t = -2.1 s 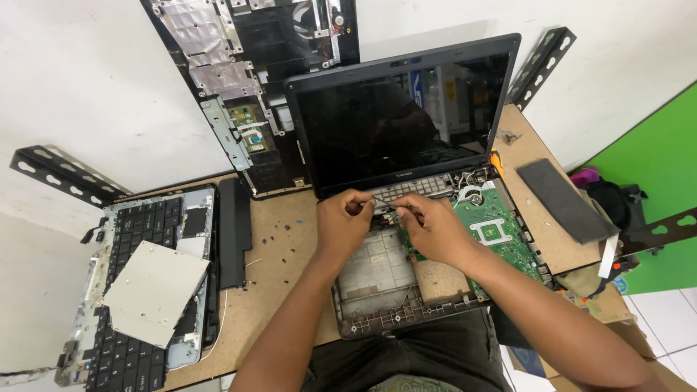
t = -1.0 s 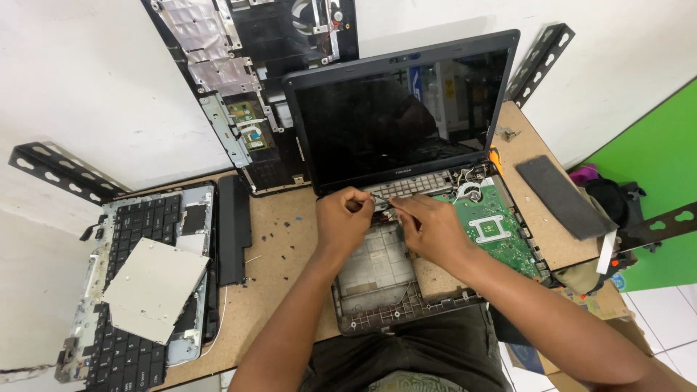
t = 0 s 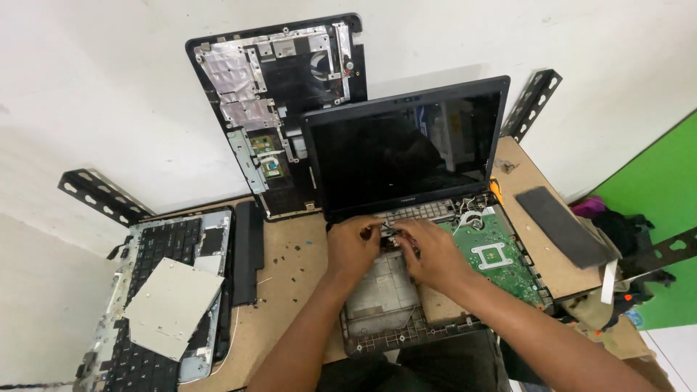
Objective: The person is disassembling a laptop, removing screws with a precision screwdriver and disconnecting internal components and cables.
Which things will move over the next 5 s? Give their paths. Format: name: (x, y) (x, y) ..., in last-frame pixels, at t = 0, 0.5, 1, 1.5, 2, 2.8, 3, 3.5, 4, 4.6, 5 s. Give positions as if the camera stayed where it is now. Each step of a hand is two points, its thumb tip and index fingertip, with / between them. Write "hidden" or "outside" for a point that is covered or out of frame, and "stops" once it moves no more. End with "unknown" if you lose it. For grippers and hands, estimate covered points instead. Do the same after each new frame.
small red-handled screwdriver: (405, 236) (407, 245) (408, 239) (422, 232) (417, 231) (423, 235) (442, 231) (435, 213) (372, 216) (391, 214) (389, 220)
small gold connector on a thin cable: (384, 229) (388, 232) (382, 230) (377, 225) (378, 222) (370, 226) (364, 224) (364, 224) (365, 228) (373, 224) (371, 225)
left hand: (375, 224)/(383, 218) (379, 227)/(385, 222) (372, 224)/(381, 220) (372, 223)/(374, 219) (373, 221)/(374, 214) (364, 238)/(368, 237) (323, 237)/(326, 237) (309, 282)/(312, 274) (336, 242)/(338, 237) (325, 220)/(334, 215) (323, 223)/(334, 219)
right hand: (399, 238)/(392, 228) (409, 238)/(395, 242) (407, 236)/(398, 242) (415, 239)/(414, 235) (408, 239)/(405, 233) (412, 244)/(408, 238) (431, 236)/(423, 233) (434, 219)/(420, 210) (366, 229)/(365, 221) (385, 228)/(380, 223) (381, 229)/(376, 226)

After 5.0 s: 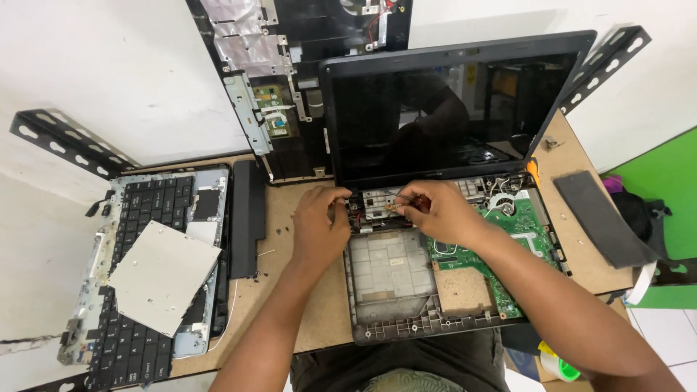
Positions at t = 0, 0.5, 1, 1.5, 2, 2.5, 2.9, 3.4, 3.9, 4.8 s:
small red-handled screwdriver: (414, 200) (410, 204) (407, 204) (400, 205) (400, 210) (397, 206) (399, 203) (403, 200) (401, 204) (394, 209)
small gold connector on a thin cable: (393, 206) (389, 210) (389, 210) (380, 217) (380, 218) (380, 207) (377, 201) (385, 195) (373, 201) (374, 212)
left hand: (338, 200)/(352, 196) (334, 200)/(350, 195) (348, 204)/(359, 202) (378, 218)/(375, 221) (372, 210)/(372, 220) (374, 203)/(376, 202) (370, 197)/(374, 191) (345, 197)/(353, 191) (354, 201)/(361, 197) (374, 215)/(368, 211)
right hand: (404, 210)/(398, 207) (399, 213)/(396, 209) (393, 211)/(389, 209) (387, 217)/(385, 210) (389, 225)/(385, 218) (390, 217)/(386, 210) (388, 216)/(383, 206) (395, 209)/(387, 193) (396, 214)/(387, 203) (387, 216)/(379, 212)

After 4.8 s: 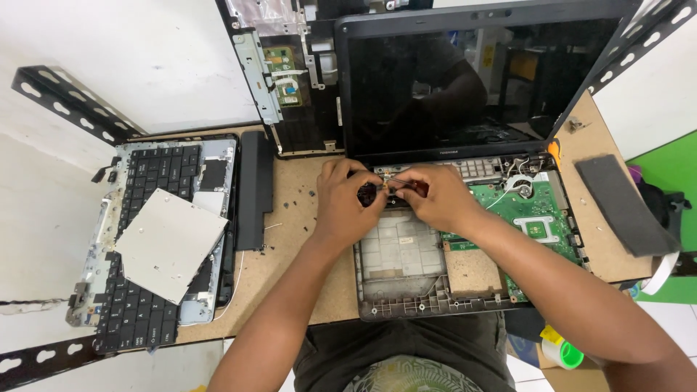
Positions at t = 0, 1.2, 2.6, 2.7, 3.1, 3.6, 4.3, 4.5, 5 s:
small red-handled screwdriver: (407, 185) (407, 182) (433, 183) (431, 184) (447, 173) (434, 167) (442, 173) stops
left hand: (386, 190)/(380, 187) (383, 189)/(382, 171) stops
right hand: (400, 192)/(391, 187) (400, 185)/(394, 181) (429, 191)/(424, 195) (429, 192)/(425, 195) (439, 182)/(437, 181) (426, 197)/(432, 197) (426, 198)/(438, 203) stops

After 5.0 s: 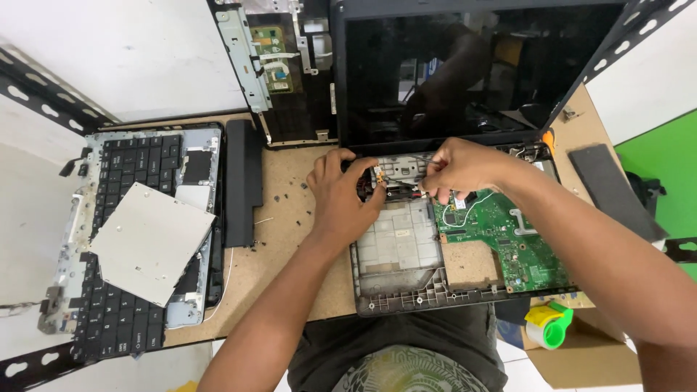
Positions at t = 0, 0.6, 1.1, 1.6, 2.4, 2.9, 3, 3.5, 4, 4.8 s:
small red-handled screwdriver: (439, 163) (470, 142) (467, 149) (465, 149) (465, 149) (462, 150) (462, 150) (463, 150) (463, 151) (459, 154)
left hand: (380, 183)/(376, 165) (416, 188)/(416, 191) (417, 189)/(416, 191) (420, 188)/(415, 191) (421, 189)/(416, 193) (419, 186)/(416, 193) (418, 185)/(415, 194) (410, 184)/(412, 185) (373, 175)/(385, 159) (376, 182)/(376, 164)
right hand: (422, 189)/(431, 194) (446, 162)/(443, 164) (447, 165)/(441, 165) (446, 168)/(441, 170) (440, 167)/(437, 166) (440, 168)/(437, 166) (440, 168)/(437, 166) (442, 168)/(438, 166) (442, 171)/(437, 169) (442, 173)/(435, 172)

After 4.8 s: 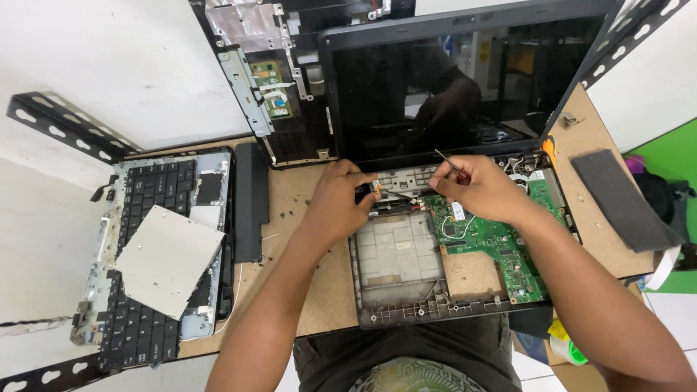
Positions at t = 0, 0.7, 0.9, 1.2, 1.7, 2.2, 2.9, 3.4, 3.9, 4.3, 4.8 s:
small red-handled screwdriver: (453, 167) (397, 182) (394, 182) (393, 183) (396, 185) (396, 184) (403, 175) (411, 164) (405, 170) stops
right hand: (437, 186)/(431, 185) (389, 190)/(380, 181) (387, 190)/(380, 182) (384, 192)/(378, 183) (385, 192)/(380, 183) (390, 190)/(393, 195) (393, 181)/(387, 180) (399, 176)/(396, 168) (402, 178)/(395, 171) (402, 178)/(394, 173) (401, 180)/(394, 177)

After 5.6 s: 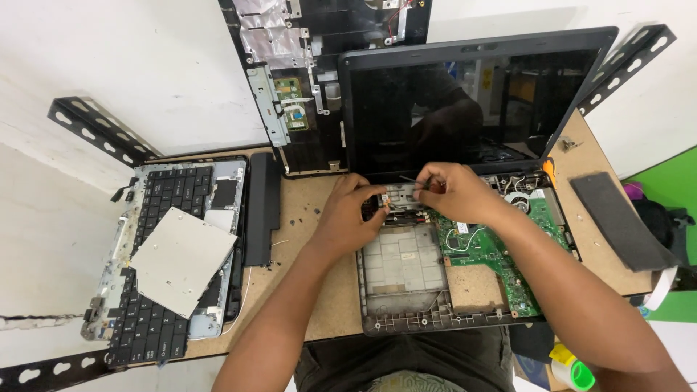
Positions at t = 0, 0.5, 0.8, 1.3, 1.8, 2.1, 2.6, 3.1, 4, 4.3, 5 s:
small red-handled screwdriver: (425, 184) (428, 180) (425, 185) (425, 193) (427, 195) (431, 195) (424, 193) (414, 195) (420, 197) (432, 193) (480, 209)
small gold connector on a thin cable: (386, 201) (386, 206) (384, 210) (386, 216) (387, 218) (387, 217) (392, 222) stops
left hand: (386, 209)/(385, 191) (384, 214)/(387, 199) (384, 210)/(388, 204) (379, 209)/(378, 213) (382, 210)/(381, 212) (383, 217)/(385, 216) (387, 220)/(388, 218) (386, 219)/(388, 219) (382, 222)/(387, 215) (384, 221)/(386, 214) (342, 198)/(359, 198)
right hand: (420, 197)/(418, 195) (422, 192)/(419, 191) (421, 196)/(417, 195) (418, 210)/(415, 209) (424, 208)/(419, 211) (423, 215)/(424, 215) (421, 213)/(431, 220) (419, 210)/(429, 215) (426, 216)/(427, 204) (428, 212)/(431, 209) (468, 221)/(472, 224)

